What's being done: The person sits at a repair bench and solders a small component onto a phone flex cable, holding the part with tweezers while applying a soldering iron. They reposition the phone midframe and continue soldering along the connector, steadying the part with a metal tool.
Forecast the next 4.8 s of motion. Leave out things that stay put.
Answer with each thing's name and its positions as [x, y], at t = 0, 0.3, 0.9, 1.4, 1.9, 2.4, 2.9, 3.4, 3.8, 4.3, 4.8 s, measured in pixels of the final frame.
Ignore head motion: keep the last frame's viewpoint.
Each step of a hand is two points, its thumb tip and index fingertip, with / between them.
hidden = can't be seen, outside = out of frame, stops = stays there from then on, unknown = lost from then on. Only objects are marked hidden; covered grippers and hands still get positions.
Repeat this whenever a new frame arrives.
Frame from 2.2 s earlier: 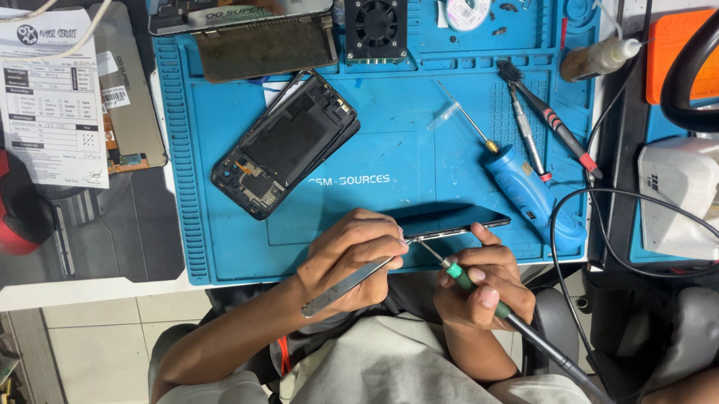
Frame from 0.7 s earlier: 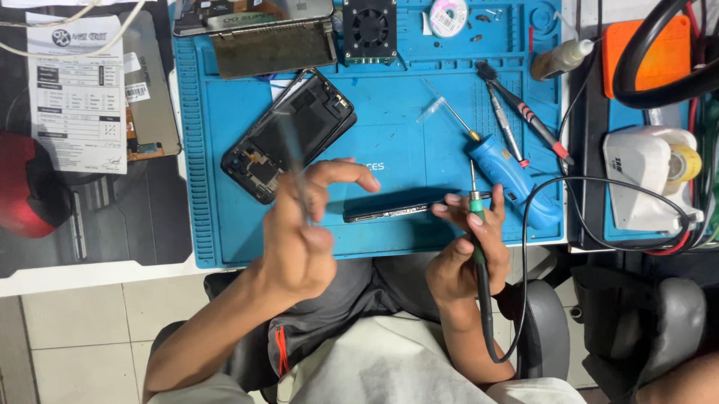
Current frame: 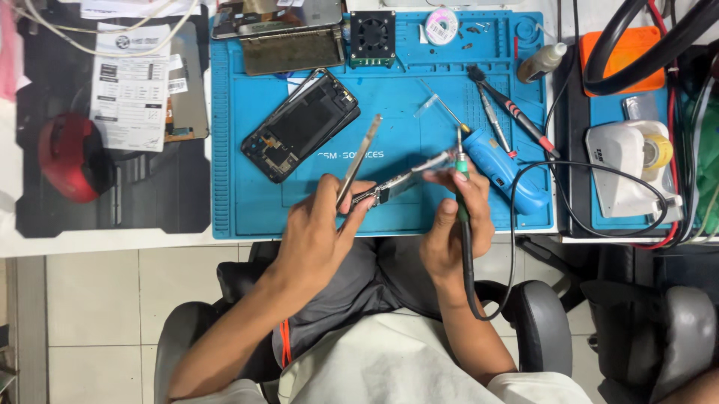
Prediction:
opened smartphone with black screen: [399, 183] [373, 148] [390, 148] [389, 154] [414, 155] [410, 162] [407, 150] stops
metal tweezers: [357, 164] [319, 168] [355, 147] [350, 61] [390, 111] [400, 99] [400, 97] [394, 92] [406, 97] [410, 104] [409, 102]
green and black soldering iron: [463, 208] [433, 226] [432, 225] [447, 237] [462, 241] [455, 244] [493, 221] [516, 220] [499, 223] stops
left hand: [369, 202]/[346, 198] [369, 194]/[344, 193] [400, 186]/[374, 174] [339, 94]/[354, 122] [413, 150]/[414, 142] [410, 143]/[414, 141] [412, 136]/[412, 138] [411, 133]/[409, 138] [414, 142]/[412, 141] stops
right hand: [445, 201]/[458, 174] [393, 222]/[425, 196] [386, 214]/[432, 189] [397, 218]/[457, 199] [410, 225]/[474, 208] [405, 232]/[462, 209] [486, 225]/[505, 194] [488, 212]/[499, 203] [473, 202]/[485, 206] [464, 202]/[478, 203] [464, 198]/[477, 201]

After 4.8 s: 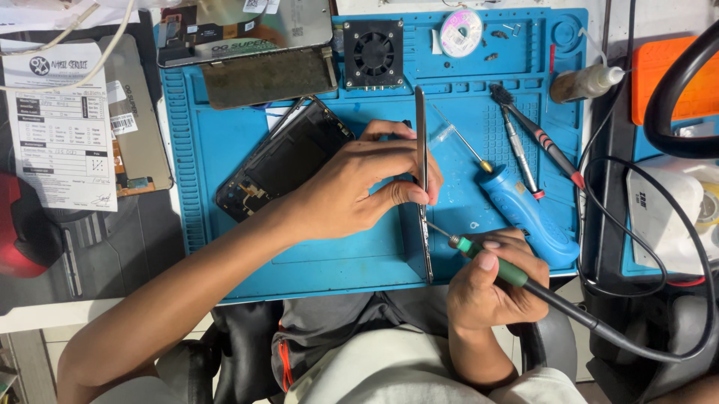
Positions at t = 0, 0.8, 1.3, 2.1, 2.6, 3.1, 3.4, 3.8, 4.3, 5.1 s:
metal tweezers: [422, 147] [420, 148] [419, 148] [417, 147] [417, 148] [412, 143] [411, 143] [406, 142] stops
green and black soldering iron: [524, 281] [522, 283] [522, 283] [521, 281] [522, 281] [522, 282] [525, 284] [540, 275] [526, 265] [526, 266]
right hand: [485, 257]/[496, 250] [486, 262]/[496, 252] [486, 261]/[497, 253] [485, 258]/[497, 250] [485, 257]/[497, 252] [485, 259]/[496, 251] [489, 262]/[499, 251] [516, 250]/[514, 244] [491, 244]/[495, 238] [491, 247]/[499, 240]

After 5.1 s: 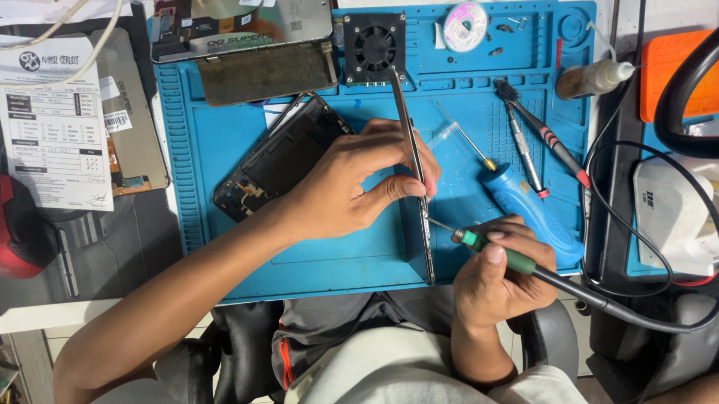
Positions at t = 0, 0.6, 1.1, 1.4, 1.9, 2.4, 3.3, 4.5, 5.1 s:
metal tweezers: [409, 136] [410, 137] [400, 137] [393, 137] [393, 136] [396, 136] [395, 133] [393, 129] [384, 118]
green and black soldering iron: [530, 267] [532, 268] [524, 238] [487, 221] [474, 216] [515, 233] [516, 234] [501, 236] [494, 291]
right hand: [495, 247]/[503, 240] [495, 248]/[502, 241] [496, 212]/[503, 203] [466, 196]/[459, 193] [464, 198]/[450, 192] [503, 222]/[492, 212] [501, 229]/[486, 219] [506, 235]/[482, 223] [419, 263]/[477, 265]

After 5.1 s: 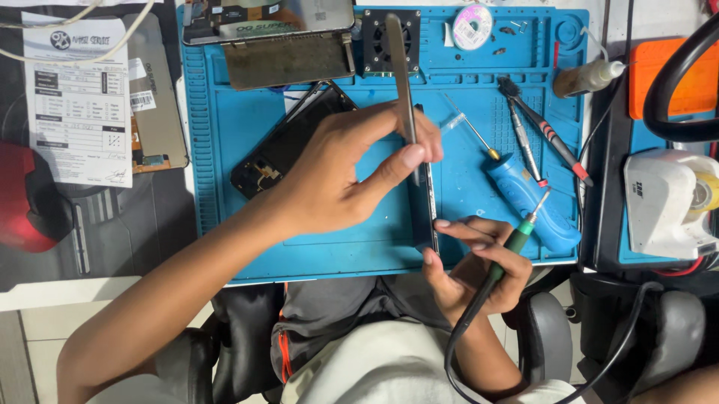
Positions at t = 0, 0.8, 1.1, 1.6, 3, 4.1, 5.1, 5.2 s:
metal tweezers: [404, 99] [363, 264] [363, 252] [379, 252] [375, 259] [380, 237] [372, 267] [367, 267]
left hand: [418, 157]/[417, 156] [356, 240]/[381, 220] [360, 228]/[378, 206] [381, 231]/[384, 216] [390, 227]/[404, 213] [404, 241]/[423, 201] [369, 232]/[392, 213] [362, 238]/[386, 215]
right hand: [426, 247]/[482, 247] [427, 244]/[482, 242] [426, 245]/[481, 242] [423, 244]/[479, 243] [417, 247]/[474, 246] [408, 252]/[467, 247] [413, 251]/[471, 247] [415, 251]/[471, 247]

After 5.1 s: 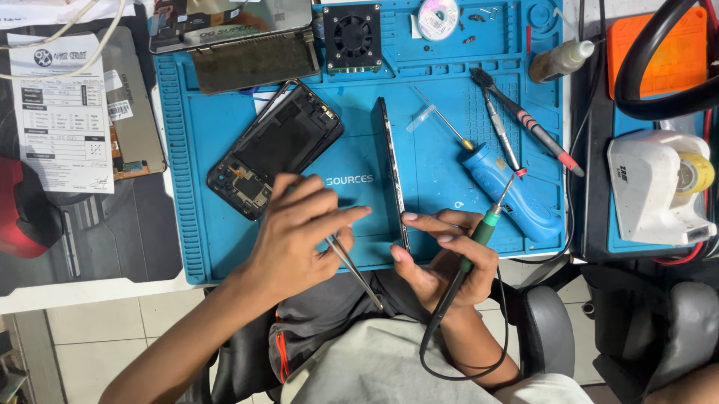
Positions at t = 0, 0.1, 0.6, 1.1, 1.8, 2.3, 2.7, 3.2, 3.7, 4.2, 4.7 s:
metal tweezers: [349, 264] [347, 264] [352, 263] [353, 250] [386, 281] [391, 276] [392, 279] [377, 276] [355, 241] stops
green and black soldering iron: [466, 263] [465, 264] [463, 263] [452, 266] [448, 267] [449, 268] [452, 268] [454, 268] [463, 250] [463, 239] [463, 239]
left hand: [347, 229]/[368, 209] [342, 235]/[363, 211] [346, 235]/[368, 210] [361, 226]/[382, 183] [359, 252]/[380, 196] [361, 252]/[377, 197] [364, 254]/[379, 198] [369, 232]/[379, 195] [372, 205]/[387, 169] [383, 207]/[390, 170] [384, 207]/[390, 169]
right hand: [390, 246]/[445, 239] [391, 246]/[445, 240] [390, 246]/[443, 240] [374, 260]/[431, 240] [372, 255]/[428, 239] [371, 255]/[426, 240] [374, 256]/[429, 241] [377, 257]/[435, 240] [380, 261]/[441, 224] [385, 252]/[441, 212] [385, 251]/[443, 210]

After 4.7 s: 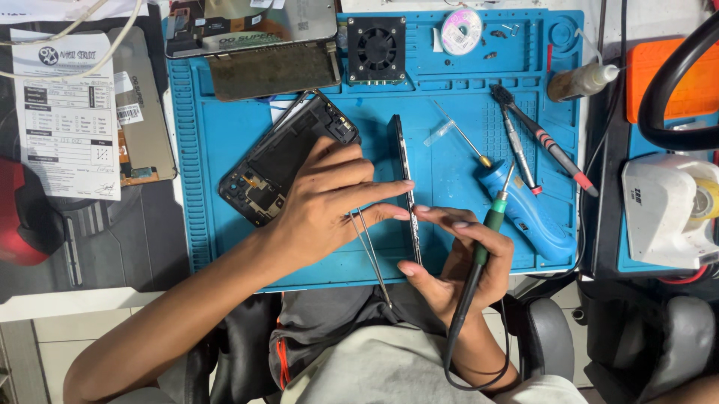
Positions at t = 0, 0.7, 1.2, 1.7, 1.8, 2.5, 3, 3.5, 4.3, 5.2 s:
metal tweezers: [370, 252] [369, 250] [370, 250] [370, 251] [370, 251] [370, 250] [369, 251] [369, 251] [370, 203] [371, 180]
green and black soldering iron: [480, 257] [480, 260] [482, 259] [482, 254] [482, 253] [484, 253] [484, 251] [482, 256] [470, 270] [479, 265]

